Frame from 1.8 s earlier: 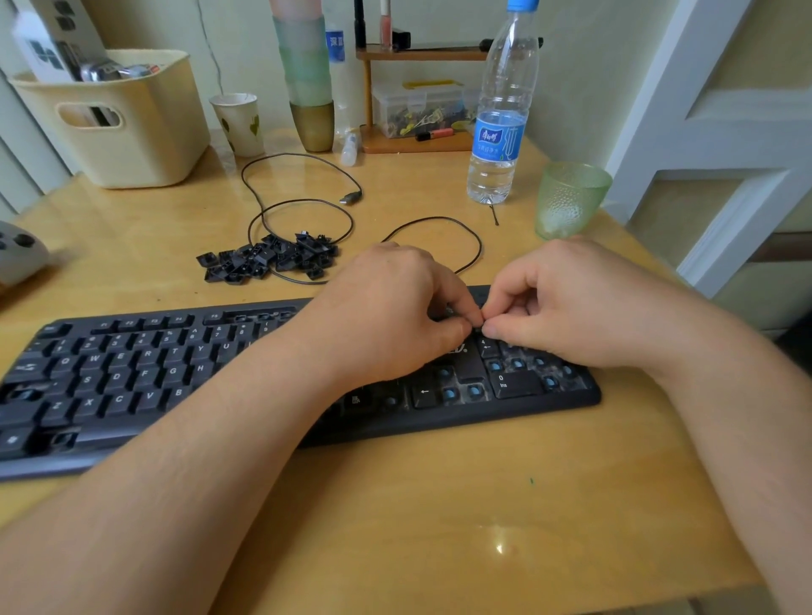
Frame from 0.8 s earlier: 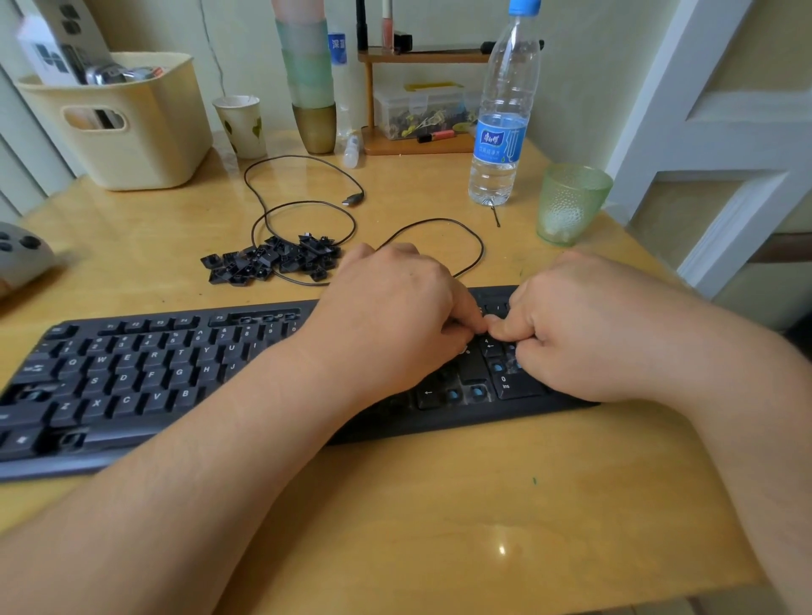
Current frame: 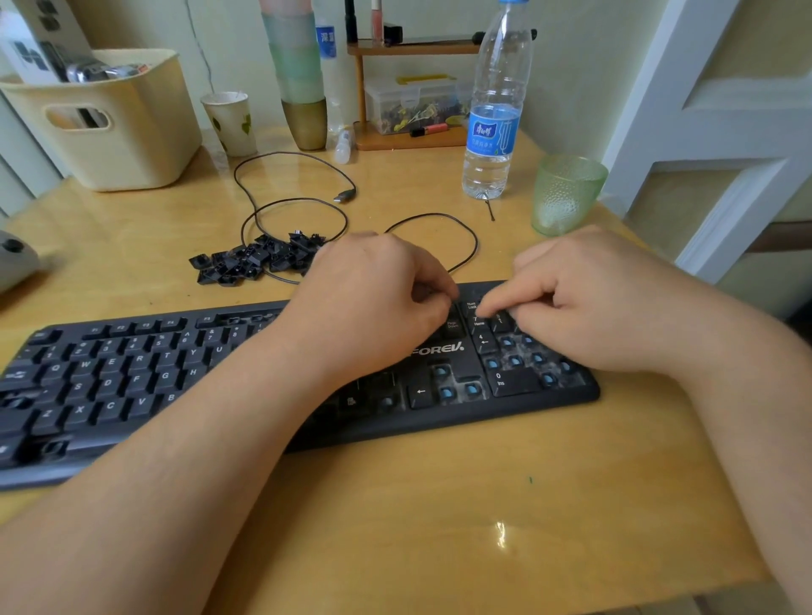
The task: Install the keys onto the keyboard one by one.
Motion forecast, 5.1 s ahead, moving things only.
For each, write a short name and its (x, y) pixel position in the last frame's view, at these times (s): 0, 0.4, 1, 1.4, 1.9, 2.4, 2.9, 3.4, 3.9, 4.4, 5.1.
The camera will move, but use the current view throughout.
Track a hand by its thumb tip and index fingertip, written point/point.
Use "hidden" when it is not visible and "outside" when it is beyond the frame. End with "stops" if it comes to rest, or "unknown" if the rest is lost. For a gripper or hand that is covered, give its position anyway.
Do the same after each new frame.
left hand: (445, 286)/(462, 287) (476, 315)/(495, 310) (498, 319)/(518, 292) (493, 318)/(514, 300) (487, 316)/(512, 282) (486, 318)/(512, 292) (470, 324)/(503, 307) (498, 329)/(506, 318) (490, 324)/(494, 321) (157, 248)/(184, 246) (153, 263)/(185, 245)
right hand: (516, 305)/(463, 319) (535, 307)/(533, 308) (517, 312)/(526, 319) (511, 310)/(533, 312) (511, 325)/(539, 326) (511, 300)/(541, 316) (493, 321)/(541, 310) (488, 316)/(554, 303) (475, 302)/(534, 300) (233, 259)/(220, 257) (194, 260)/(196, 252)

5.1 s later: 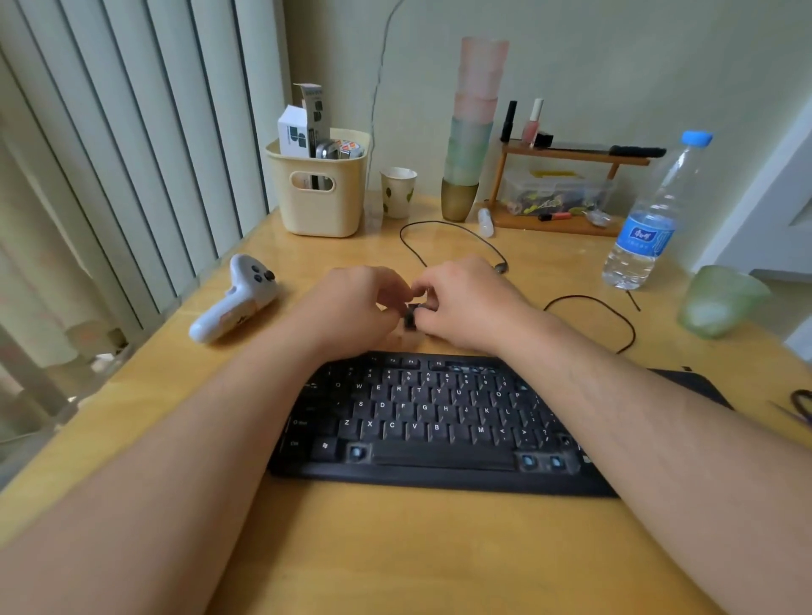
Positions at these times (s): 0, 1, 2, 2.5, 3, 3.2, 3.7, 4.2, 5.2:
wide black Caps Lock keycap: (411, 312) (457, 314) (456, 327) (427, 335) (293, 400) (303, 392) (311, 405) (303, 403) (309, 408)
left hand: (394, 310)/(414, 299) (478, 351)/(431, 323) (454, 344)/(456, 316) (422, 353)/(431, 324) (286, 411)/(294, 387) (293, 403)/(296, 379) (304, 405)/(306, 400) (302, 383)/(301, 387) (315, 385)/(291, 399)
right hand: (420, 312)/(413, 304) (455, 288)/(455, 295) (456, 312)/(462, 318) (427, 325)/(434, 329) (350, 378)/(338, 373) (358, 378)/(346, 376) (359, 379)/(348, 375) (361, 381)/(352, 378) (332, 437)/(306, 404)

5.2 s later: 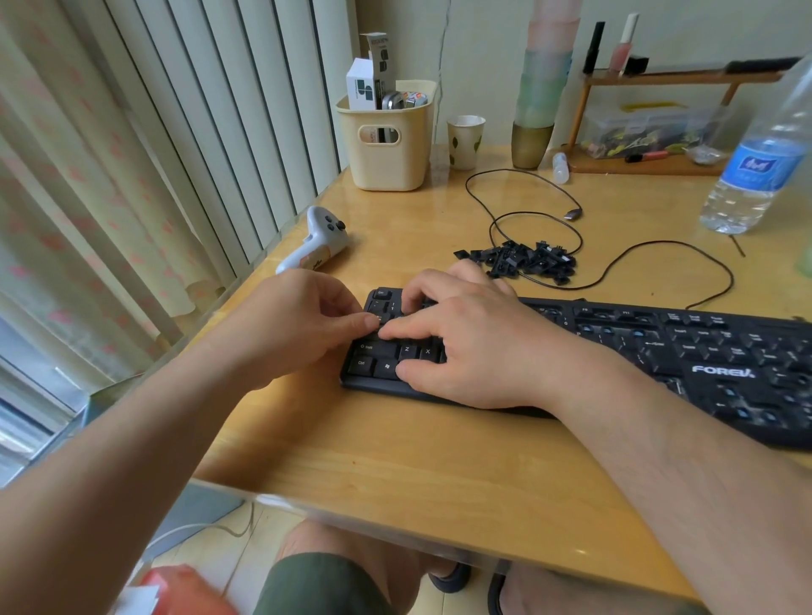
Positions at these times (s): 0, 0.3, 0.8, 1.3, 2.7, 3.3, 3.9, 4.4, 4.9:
black Ctrl keycap: hidden hidden hidden hidden (504, 240) (511, 238) (505, 259) (520, 250) (623, 313)
left hand: (379, 317)/(359, 328) (383, 321)/(355, 327) (392, 323)/(354, 326) (473, 264)/(469, 261) (492, 232)/(510, 237) (508, 227)/(514, 250) (494, 255)/(505, 272) (511, 240)/(510, 245) (607, 301)/(603, 309)
right hand: (392, 357)/(371, 330) (389, 358)/(372, 327) (424, 333)/(392, 300) (551, 276)/(523, 282) (506, 254)/(501, 228) (496, 256)/(509, 223) (500, 279)/(491, 251) (513, 266)/(517, 246) (631, 319)/(617, 307)

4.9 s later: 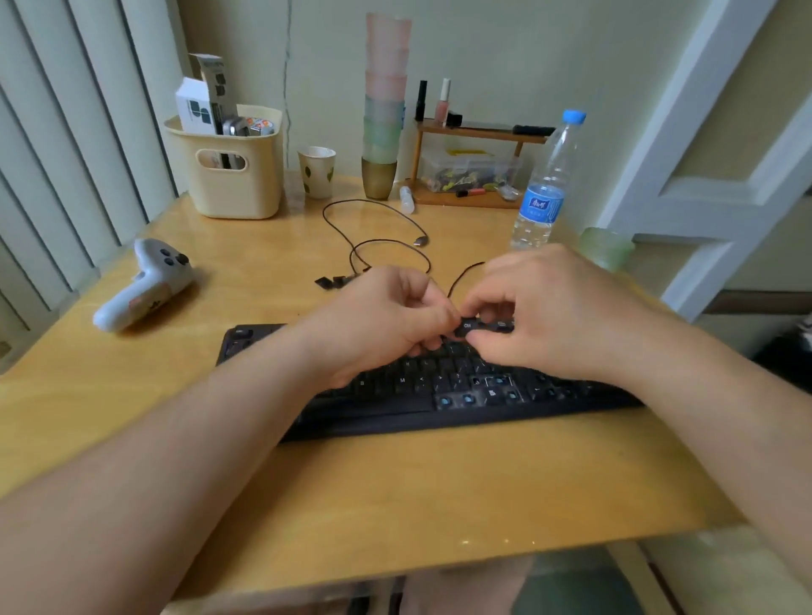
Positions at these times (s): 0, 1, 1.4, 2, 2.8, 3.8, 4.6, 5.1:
black Ctrl keycap: (464, 327) (513, 394) (510, 396) (508, 392) (514, 395) (510, 391) (495, 396) (514, 393)
left hand: (452, 318)/(450, 325) (481, 399)/(519, 373) (491, 403)/(520, 378) (489, 405)/(512, 376) (486, 408)/(523, 374) (481, 409)/(515, 378) (482, 400)/(505, 385) (414, 322)/(410, 333)
right hand: (470, 333)/(459, 322) (509, 403)/(510, 386) (515, 404)/(517, 390) (510, 394)/(515, 390) (516, 398)/(524, 395) (509, 382)/(514, 385) (504, 384)/(510, 379) (383, 299)/(383, 305)

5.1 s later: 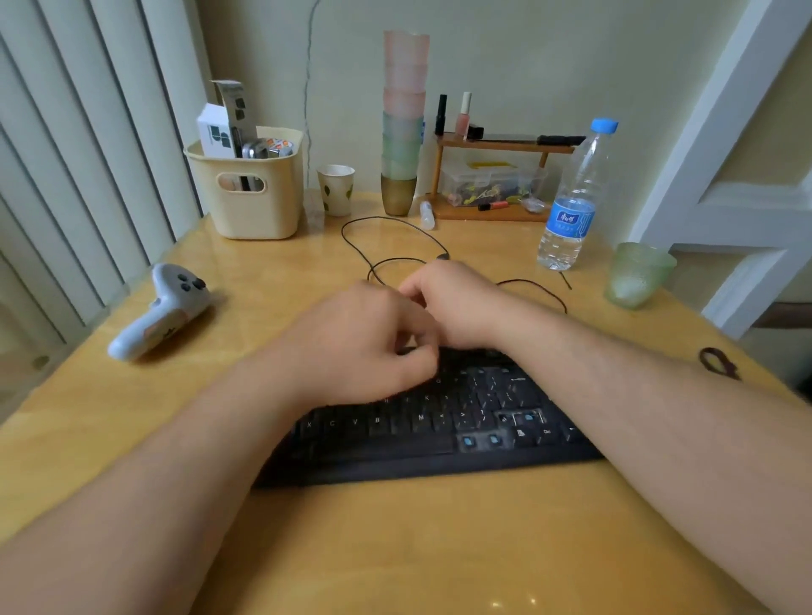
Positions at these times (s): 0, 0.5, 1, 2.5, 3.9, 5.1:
small black function keycap: hidden (370, 307) (423, 305) (406, 309) (403, 359) (390, 360)
left hand: (434, 356)/(429, 365) (366, 302)/(366, 303) (427, 328)/(414, 302) (399, 317)/(399, 306) (388, 340)/(378, 342) (343, 317)/(353, 294)
right hand: (402, 325)/(402, 332) (373, 312)/(371, 315) (434, 306)/(424, 294) (412, 316)/(409, 305) (398, 362)/(403, 356) (395, 328)/(409, 330)

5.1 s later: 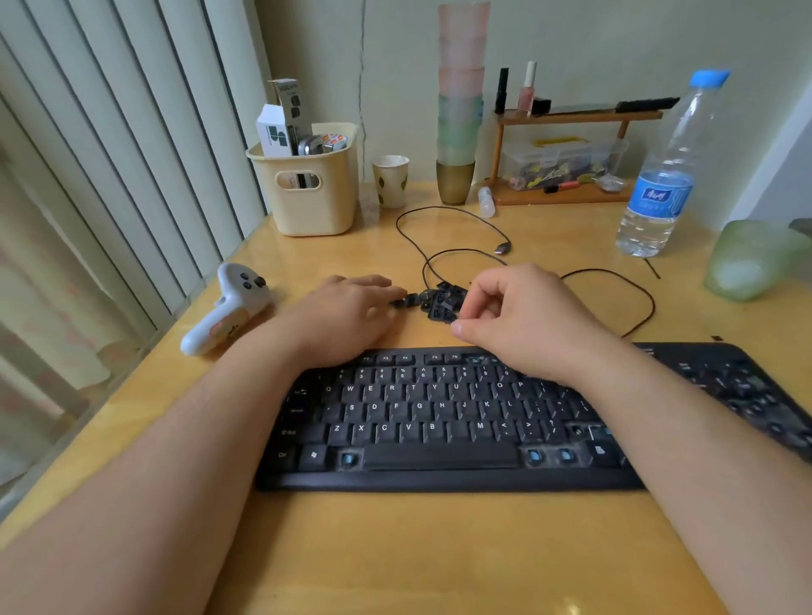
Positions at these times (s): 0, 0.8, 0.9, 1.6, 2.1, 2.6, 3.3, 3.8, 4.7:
black Alt keycap: hidden (453, 302) (454, 301) (459, 291) (464, 295) (446, 337) (341, 463) (331, 463) (338, 461)
left hand: (395, 313)/(406, 288) (441, 292)/(451, 294) (439, 290)/(449, 288) (447, 307)/(453, 277) (452, 304)/(446, 295) (443, 336)/(431, 336) (292, 459)/(298, 433) (308, 498)/(332, 453) (309, 491)/(329, 429)
right hand: (450, 325)/(466, 327) (443, 326)/(442, 290) (450, 318)/(449, 290) (463, 306)/(456, 282) (466, 306)/(459, 291) (436, 350)/(441, 342) (336, 468)/(341, 452) (336, 461)/(339, 459) (370, 442)/(334, 438)

